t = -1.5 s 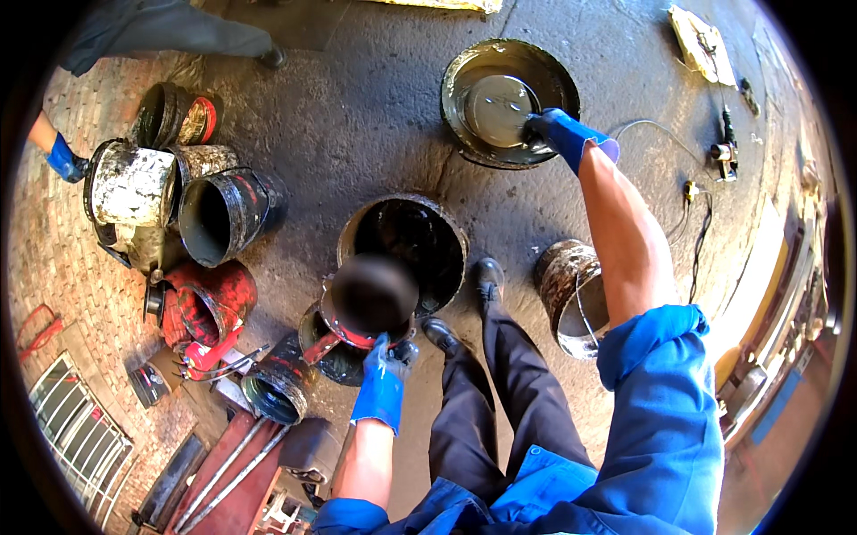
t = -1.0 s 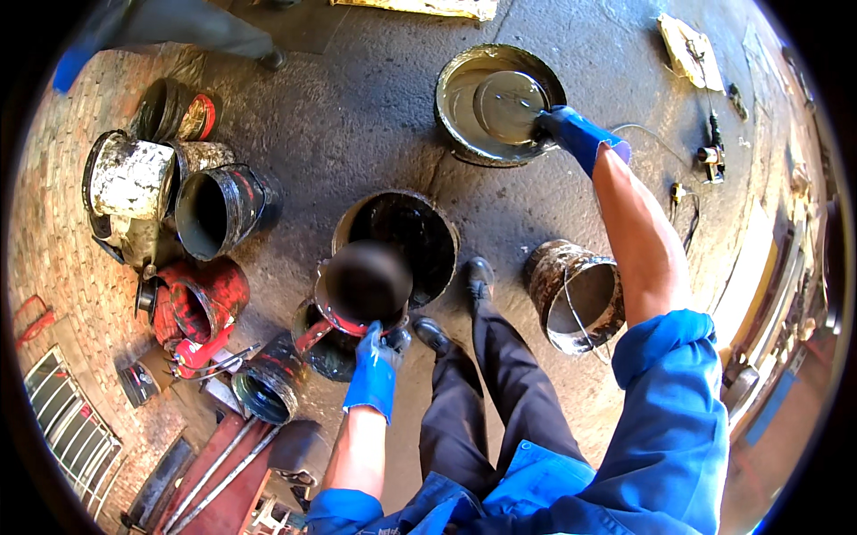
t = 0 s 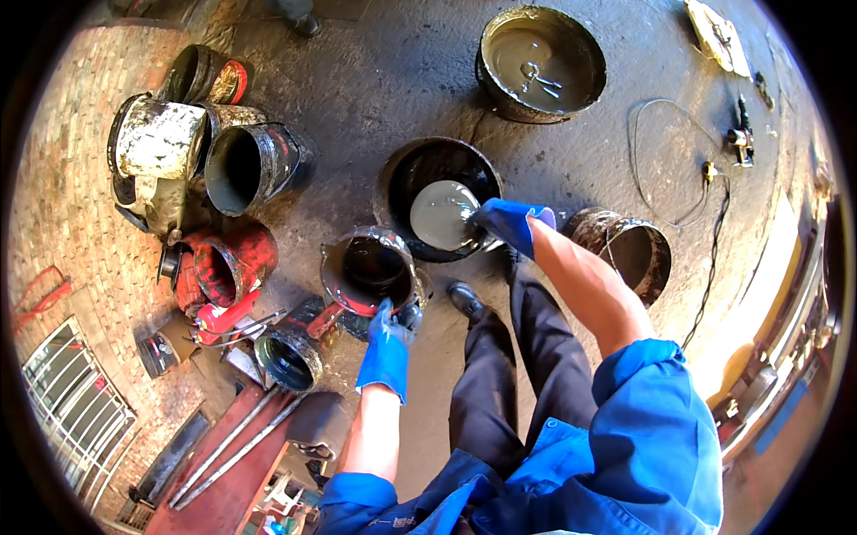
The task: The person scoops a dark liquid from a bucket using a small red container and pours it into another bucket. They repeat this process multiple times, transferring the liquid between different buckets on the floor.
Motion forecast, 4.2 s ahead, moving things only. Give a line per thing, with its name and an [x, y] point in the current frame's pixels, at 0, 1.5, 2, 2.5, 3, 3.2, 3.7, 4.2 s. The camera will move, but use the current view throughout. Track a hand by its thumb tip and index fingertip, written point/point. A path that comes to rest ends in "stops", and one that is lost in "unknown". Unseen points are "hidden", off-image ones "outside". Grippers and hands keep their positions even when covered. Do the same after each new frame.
round metal scoop pan: [446, 215] [454, 227] [536, 106] [557, 82] [527, 82] [530, 82] [541, 66] [547, 84]
stained red pot with handle: [368, 272] [369, 254] [386, 242] [394, 242] [398, 245] [394, 245] [397, 246] [405, 243]
left hand: [382, 300]/[398, 297] [388, 286]/[402, 279] [405, 272]/[417, 268] [411, 273]/[425, 274] [417, 276]/[426, 279] [414, 276]/[422, 278] [415, 280]/[424, 282] [420, 277]/[433, 276]
right hand: [480, 223]/[481, 225] [485, 224]/[487, 227] [561, 109]/[564, 117] [578, 74]/[581, 72] [566, 94]/[567, 102] [562, 88]/[563, 94] [567, 82]/[566, 91] [577, 96]/[575, 104]

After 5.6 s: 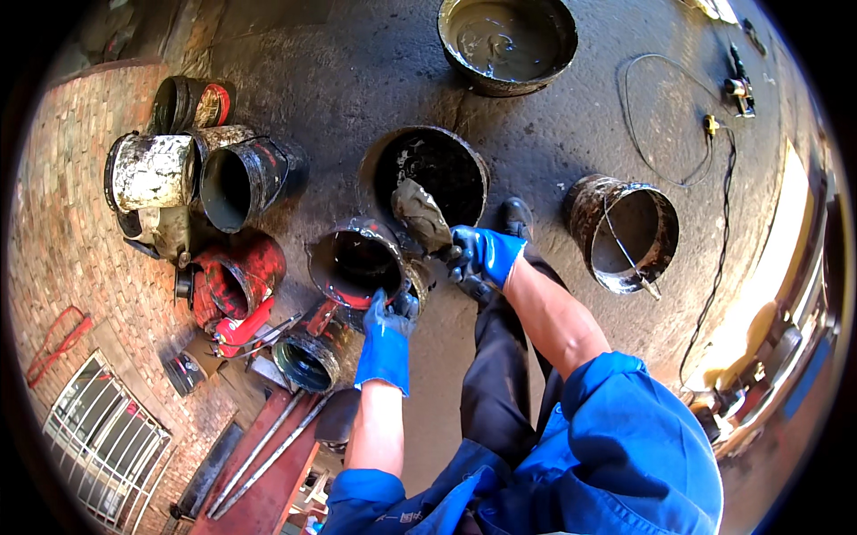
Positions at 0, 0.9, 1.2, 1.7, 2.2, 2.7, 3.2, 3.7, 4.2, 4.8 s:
round metal scoop pan: [420, 215] [436, 215] [463, 182] [532, 65] [526, 27] [540, 41] [480, 31] [479, 36] [491, 28] [514, 19]
stained red pot with handle: [356, 265] [360, 260] [367, 248] [379, 243] [392, 243] [395, 252] [396, 252] [391, 248] [392, 248] [392, 239]
left hand: [377, 291]/[391, 287] [381, 286]/[395, 282] [390, 275]/[404, 269] [399, 271]/[414, 267] [408, 272]/[416, 271] [415, 282]/[418, 279] [416, 280]/[418, 277] [411, 275]/[416, 275] [413, 276]/[418, 277] [408, 272]/[418, 270]
right hand: [445, 241]/[429, 240] [466, 207]/[474, 211] [485, 174]/[491, 183] [561, 65]/[567, 79] [552, 37]/[558, 36] [540, 9]/[545, 17] [503, 33]/[506, 32] [501, 36]/[513, 44] [516, 34]/[519, 43] [536, 26]/[535, 33]

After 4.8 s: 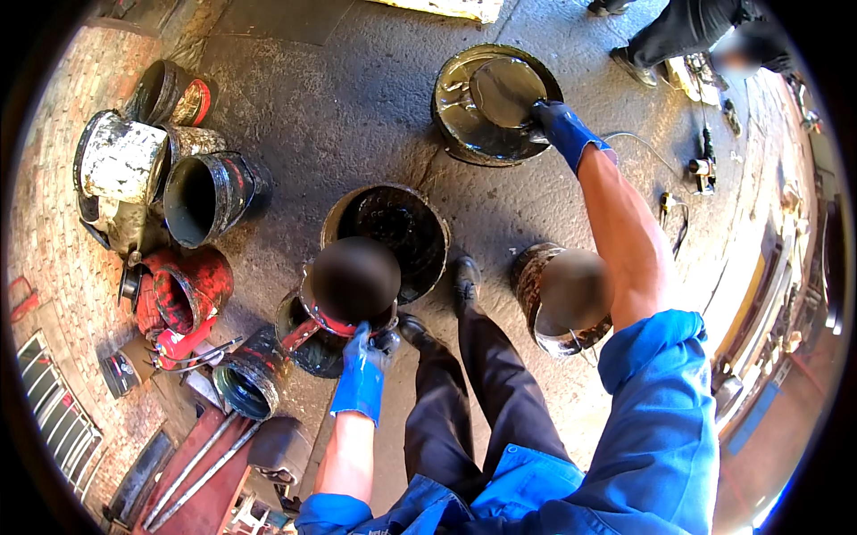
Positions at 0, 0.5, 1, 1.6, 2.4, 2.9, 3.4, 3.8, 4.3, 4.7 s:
round metal scoop pan: [508, 92] [504, 108] [407, 238] [382, 267] [375, 278] [438, 212] [523, 102] [478, 129] [477, 124] [482, 116]
stained red pot with handle: [349, 288] [348, 286] [328, 298] [316, 308] [305, 310] [318, 305] [337, 298] [343, 295] stops
left hand: [362, 321]/[372, 321] [361, 323]/[372, 322] [340, 332]/[351, 330] [328, 336]/[341, 334] [323, 338]/[335, 332] [336, 333]/[346, 328] [352, 326]/[360, 326] [356, 324]/[364, 326] stops
right hand: [527, 103]/[524, 109] [534, 121]/[533, 126] [433, 246]/[438, 245] [407, 294]/[402, 297] [398, 298]/[395, 303] [459, 222]/[455, 228] [538, 94]/[543, 94] [519, 131]/[520, 129] [505, 130]/[507, 135] [504, 125]/[506, 134]

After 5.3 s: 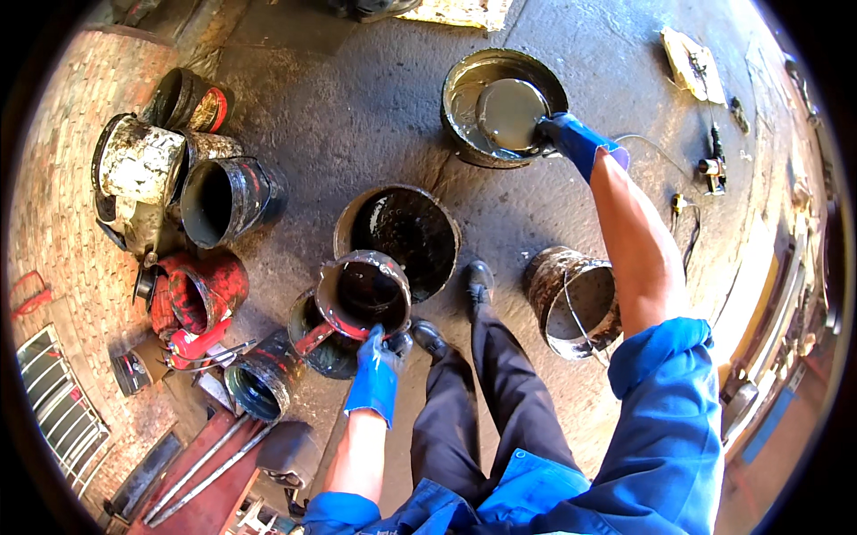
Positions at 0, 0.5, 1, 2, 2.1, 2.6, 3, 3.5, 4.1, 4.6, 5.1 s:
round metal scoop pan: [512, 115] [454, 191] [411, 262] [400, 275] [401, 275] [400, 280] [414, 263] [535, 127] [523, 118] [491, 104] [472, 109]
stained red pot with handle: [363, 296] [357, 301] [351, 303] [334, 306] [335, 305] [330, 308] [335, 306] [360, 298] [370, 295] [377, 299] [365, 300]
left hand: [377, 326]/[386, 324] [367, 333]/[378, 331] [358, 332]/[368, 330] [346, 334]/[358, 333] [346, 334]/[358, 333] [347, 335]/[361, 331] [354, 332]/[366, 329] [372, 328]/[380, 325] [383, 323]/[386, 320] [388, 329]/[390, 325] [379, 328]/[383, 325]
right hand: [536, 123]/[533, 129] [491, 194]/[494, 196] [438, 277]/[439, 279] [424, 303]/[409, 300] [425, 303]/[410, 301] [420, 303]/[417, 306] [445, 264]/[445, 276] [543, 134]/[541, 143] [533, 102]/[537, 109] [509, 106]/[513, 111] [499, 118]/[499, 128]

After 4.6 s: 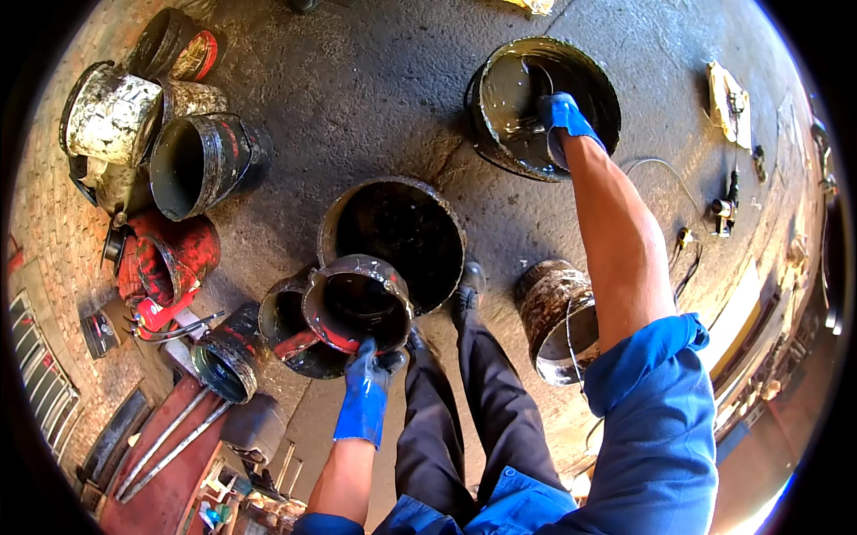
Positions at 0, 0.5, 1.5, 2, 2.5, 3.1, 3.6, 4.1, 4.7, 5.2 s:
round metal scoop pan: [517, 94] [502, 100] [531, 127] [392, 271] [379, 287] [400, 295] [389, 289] [530, 178] [551, 129] [517, 128]
stained red pot with handle: [358, 305] [344, 307] [341, 304] [307, 315] [296, 318] [314, 312] [308, 320] [320, 309] [350, 303] [353, 313]
left hand: [367, 342]/[370, 336] [358, 341]/[362, 336] [351, 340]/[358, 335] [328, 346]/[337, 341] [308, 354]/[325, 349] [332, 352]/[347, 346] [331, 355]/[345, 347] [342, 343]/[357, 341] [366, 338]/[380, 337] [370, 347]/[380, 344]
right hand: [537, 101]/[539, 107] [531, 117]/[528, 128] [567, 147]/[559, 157] [438, 282]/[440, 293] [404, 329]/[390, 328] [426, 318]/[413, 321] [419, 296]/[420, 302] [558, 191]/[555, 200] [577, 102]/[583, 103] [545, 135]/[550, 136]

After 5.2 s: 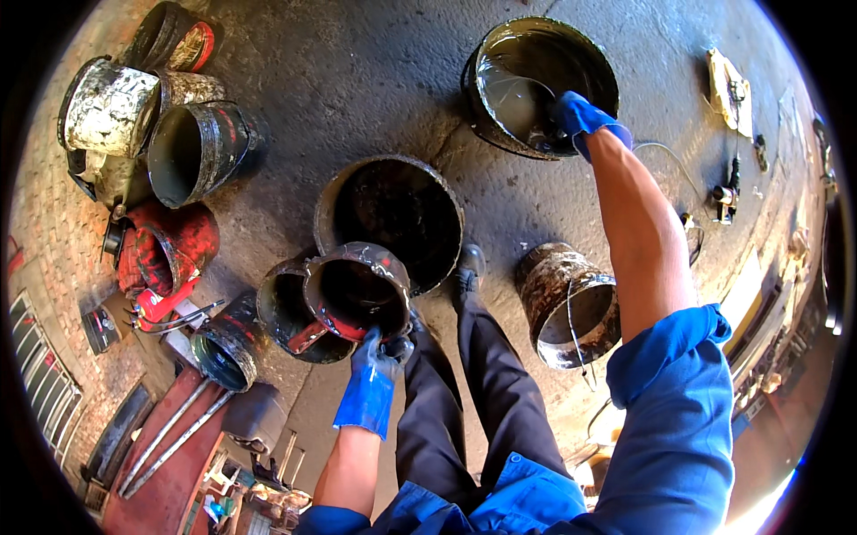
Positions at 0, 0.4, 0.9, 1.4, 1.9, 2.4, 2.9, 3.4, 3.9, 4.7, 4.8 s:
round metal scoop pan: [522, 110] [522, 104] [531, 89] [570, 107] [454, 210] [399, 253] [401, 281] [407, 269] [403, 274] [421, 254] [435, 245]
stained red pot with handle: [356, 292] [354, 288] [352, 283] [359, 276] [340, 295] [323, 304] [317, 304] [331, 293] [324, 302] [333, 300] [334, 301]
left hand: [372, 327]/[383, 324] [372, 323]/[384, 320] [367, 323]/[377, 321] [371, 317]/[380, 315] [351, 332]/[361, 332] [333, 340]/[343, 339] [331, 344]/[346, 340] [339, 336]/[353, 333] [345, 338]/[360, 335] [351, 335]/[364, 335] [352, 335]/[366, 336]
right hand: [550, 116]/[555, 117] [550, 115]/[551, 120] [554, 105]/[551, 114] [595, 124]/[591, 134] [490, 219]/[491, 223] [422, 273]/[422, 283] [471, 304]/[406, 309] [421, 303]/[404, 299] [424, 298]/[424, 298] [449, 262]/[447, 274] [461, 253]/[459, 266]

